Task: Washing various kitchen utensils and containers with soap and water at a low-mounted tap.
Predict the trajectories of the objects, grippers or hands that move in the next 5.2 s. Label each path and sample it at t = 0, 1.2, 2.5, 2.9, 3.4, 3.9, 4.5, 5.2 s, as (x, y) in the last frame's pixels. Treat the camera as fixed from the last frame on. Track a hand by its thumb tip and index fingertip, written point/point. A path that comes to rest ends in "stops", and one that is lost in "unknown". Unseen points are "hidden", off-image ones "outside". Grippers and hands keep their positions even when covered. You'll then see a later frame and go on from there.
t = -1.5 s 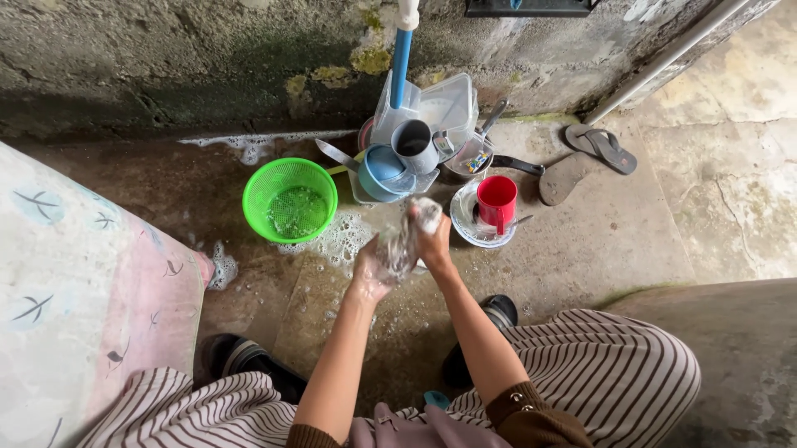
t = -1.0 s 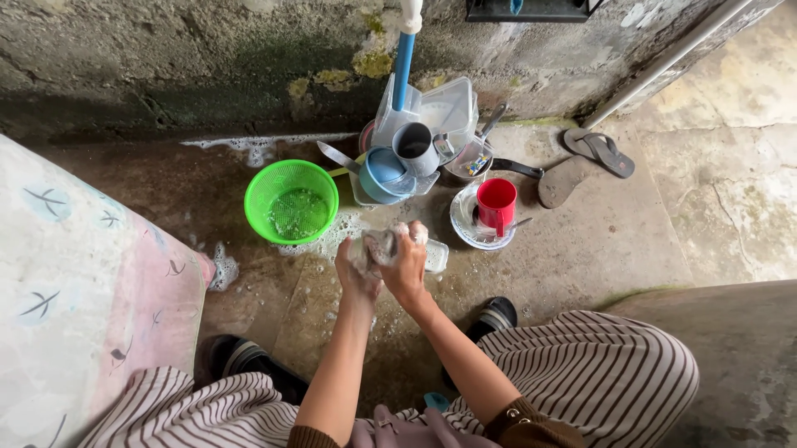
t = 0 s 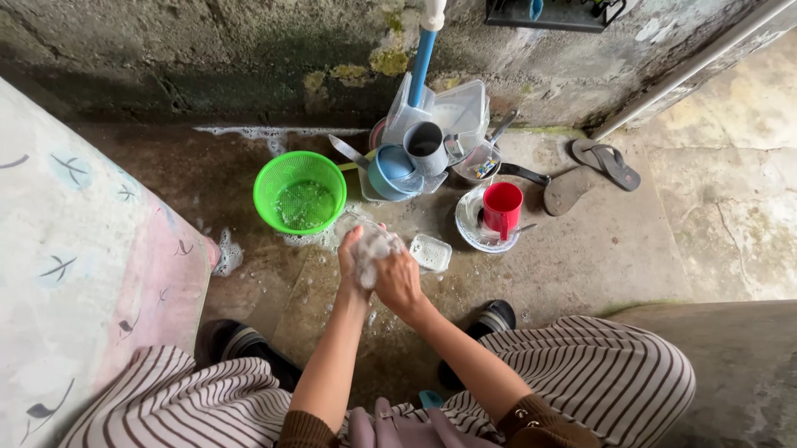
small clear glass jar: (361, 241) (355, 245) (379, 236) (384, 238) (377, 236) (381, 242) (384, 253) (391, 248)
soapy dishwashing cloth: (377, 250) (379, 258) (406, 262) (400, 269) (398, 266) (396, 280) (404, 294) (404, 282)
left hand: (358, 227)/(379, 228) (346, 234)/(377, 232) (405, 247)/(402, 243) (403, 246)/(396, 240) (396, 253)/(395, 241) (394, 254)/(401, 243) (394, 267)/(404, 255) (402, 256)/(404, 255)
right hand: (374, 268)/(376, 256) (390, 252)/(371, 251) (399, 252)/(393, 245) (378, 281)/(378, 264) (377, 285)/(372, 261) (390, 261)/(384, 257) (376, 293)/(378, 274) (383, 292)/(385, 276)

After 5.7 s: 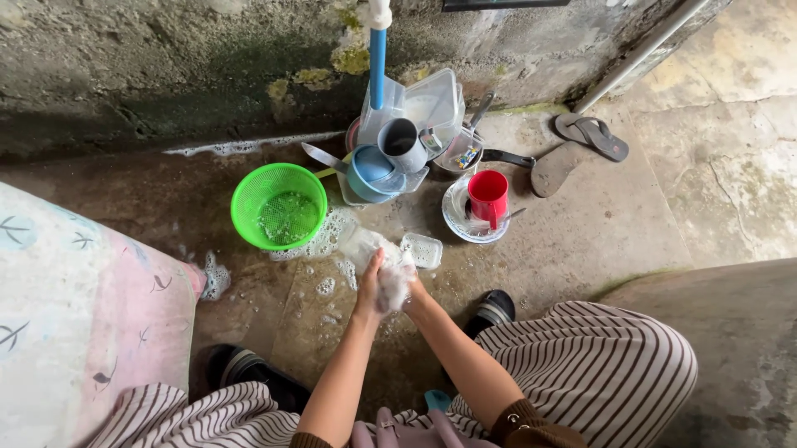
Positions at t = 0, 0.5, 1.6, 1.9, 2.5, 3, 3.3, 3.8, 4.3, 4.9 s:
small clear glass jar: (362, 248) (366, 257) (358, 320) (359, 316) (359, 317) (318, 344) stops
soapy dishwashing cloth: (395, 276) (383, 294) (514, 233) (526, 208) (531, 195) (447, 249) (413, 272) (381, 290) (385, 296) (389, 301)
red plastic mug: hidden hidden (517, 189) (515, 190) (547, 177) (382, 278) (354, 267) (352, 272) (369, 275) (364, 274)
left hand: (378, 250)/(387, 251) (372, 264)/(381, 266) (364, 316)/(340, 320) (367, 314)/(339, 319) (366, 285)/(344, 294) (347, 245)/(388, 238) (320, 251)/(350, 236) (329, 256)/(356, 245) (343, 258)/(367, 249) (351, 259)/(364, 250)
right hand: (378, 263)/(375, 259) (367, 307)/(364, 295) (499, 220)/(507, 215) (509, 201)/(512, 198) (521, 197)/(522, 201) (438, 273)/(423, 260) (394, 289)/(392, 264) (372, 292)/(365, 275) (375, 290)/(365, 271) (374, 304)/(372, 291)

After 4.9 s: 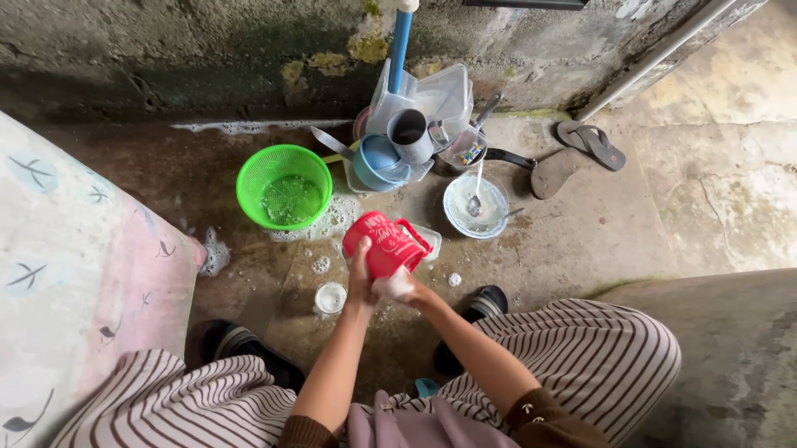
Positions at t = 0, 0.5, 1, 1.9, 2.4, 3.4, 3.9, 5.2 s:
soapy dishwashing cloth: (395, 285) (400, 279) (408, 271) (415, 278) (423, 265) (416, 277) (404, 273) (398, 275)
red plastic mug: (382, 245) (385, 247) (380, 245) (394, 259) (394, 252) (389, 269) (376, 268) (393, 272)
left hand: (365, 236)/(377, 230) (369, 231)/(373, 231) (353, 229)/(368, 223) (370, 247)/(367, 229) (386, 253)/(375, 219) (383, 265)/(376, 233) (354, 251)/(374, 241) (364, 250)/(384, 244)
right hand: (381, 286)/(378, 274) (388, 277)/(376, 262) (382, 267)/(379, 250) (393, 302)/(387, 288) (413, 257)/(414, 242) (397, 286)/(393, 283) (400, 258)/(390, 250) (385, 295)/(370, 281)

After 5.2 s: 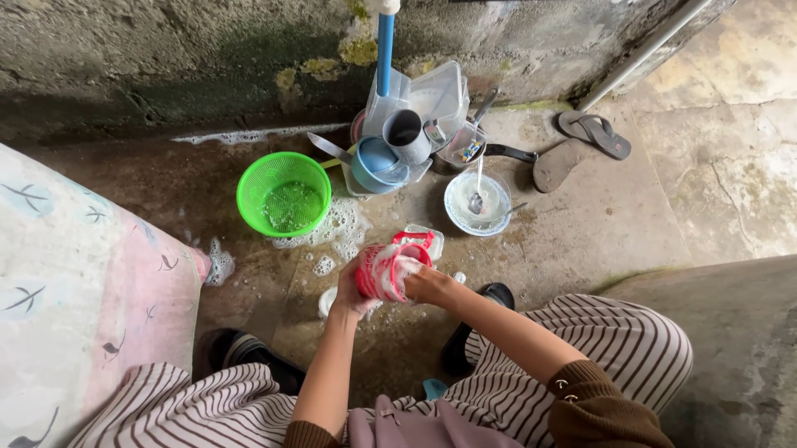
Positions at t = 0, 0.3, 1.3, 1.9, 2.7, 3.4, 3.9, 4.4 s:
soapy dishwashing cloth: (396, 274) (406, 270) (416, 227) (424, 199) (388, 243) (415, 220) (399, 219) (383, 235)
red plastic mug: (391, 271) (399, 272) (373, 232) (391, 229) (404, 284) (385, 240) (375, 235) (412, 247)
left hand: (360, 251)/(380, 244) (375, 253)/(387, 250) (349, 228)/(344, 226) (407, 256)/(397, 240) (394, 277)/(390, 225) (394, 254)/(395, 238) (390, 245)/(392, 233) (386, 254)/(389, 245)
right hand: (384, 295)/(368, 281) (391, 291)/(378, 283) (406, 245)/(409, 224) (413, 206)/(420, 191) (385, 256)/(376, 238) (399, 228)/(394, 204) (390, 224)/(390, 205) (385, 249)/(370, 223)

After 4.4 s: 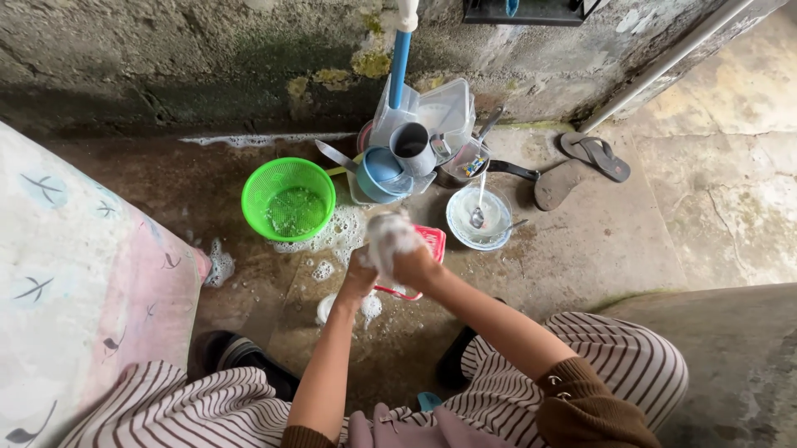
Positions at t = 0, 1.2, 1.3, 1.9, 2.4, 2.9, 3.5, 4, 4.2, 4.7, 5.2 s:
soapy dishwashing cloth: (390, 241) (425, 224) (410, 238) (431, 227) (419, 239) (450, 221) (430, 215) (450, 246) (453, 235) (377, 243) (424, 222)
red plastic mug: (418, 255) (410, 250) (385, 239) (385, 233) (382, 242) (399, 240) (413, 255) (400, 239) (404, 253) (419, 243) (405, 270)
left hand: (392, 261)/(396, 251) (400, 256)/(400, 242) (388, 247)/(390, 234) (376, 237)/(380, 229) (376, 242)/(377, 235) (379, 250)/(379, 229) (403, 257)/(409, 246) (377, 246)/(387, 238) (375, 246)/(386, 232) (386, 260)/(387, 245) (373, 268)/(370, 252)
right hand: (392, 256)/(378, 229) (397, 243)/(404, 245) (380, 260)/(400, 251) (418, 221)/(416, 216) (396, 247)/(392, 236) (424, 219)/(421, 204) (420, 214)/(426, 208) (437, 231)/(440, 215) (428, 237)/(426, 224) (387, 267)/(373, 242) (407, 249)/(397, 210)

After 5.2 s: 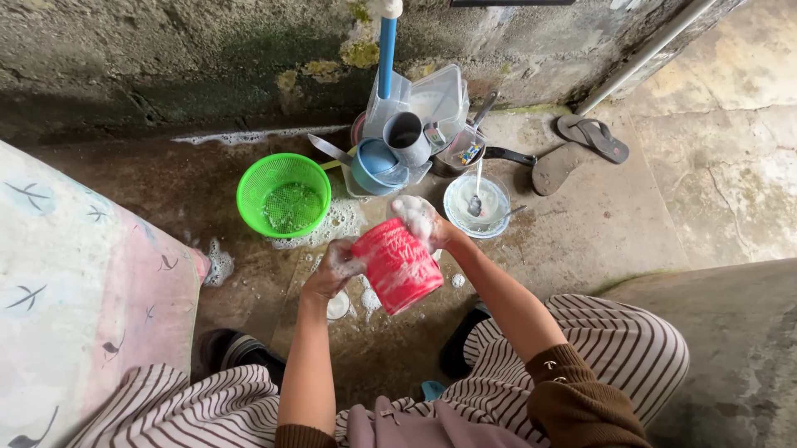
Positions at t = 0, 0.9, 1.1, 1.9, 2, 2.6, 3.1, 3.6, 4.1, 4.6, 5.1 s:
soapy dishwashing cloth: (415, 217) (424, 229) (408, 233) (407, 225) (405, 226) (417, 230) (398, 246) (401, 228) (424, 231) (405, 221) (416, 241)
red plastic mug: (398, 265) (409, 266) (401, 268) (376, 240) (372, 241) (383, 244) (380, 233) (400, 258) (388, 253) (382, 249) (375, 240)
left hand: (365, 264)/(362, 248) (391, 257)/(392, 246) (384, 250)/(386, 253) (368, 237)/(366, 224) (366, 237)/(366, 226) (372, 233)/(377, 220) (367, 232)/(367, 221) (373, 241)/(381, 226) (373, 255)/(380, 236) (354, 237)/(365, 235) (353, 234)/(354, 219)
right hand: (398, 245)/(387, 206) (407, 239)/(409, 220) (396, 243)/(398, 227) (382, 232)/(386, 208) (377, 240)/(381, 209) (392, 233)/(393, 215) (378, 241)/(377, 234) (384, 245)/(390, 232) (405, 236)/(412, 219) (392, 220)/(375, 203) (366, 243)/(355, 237)

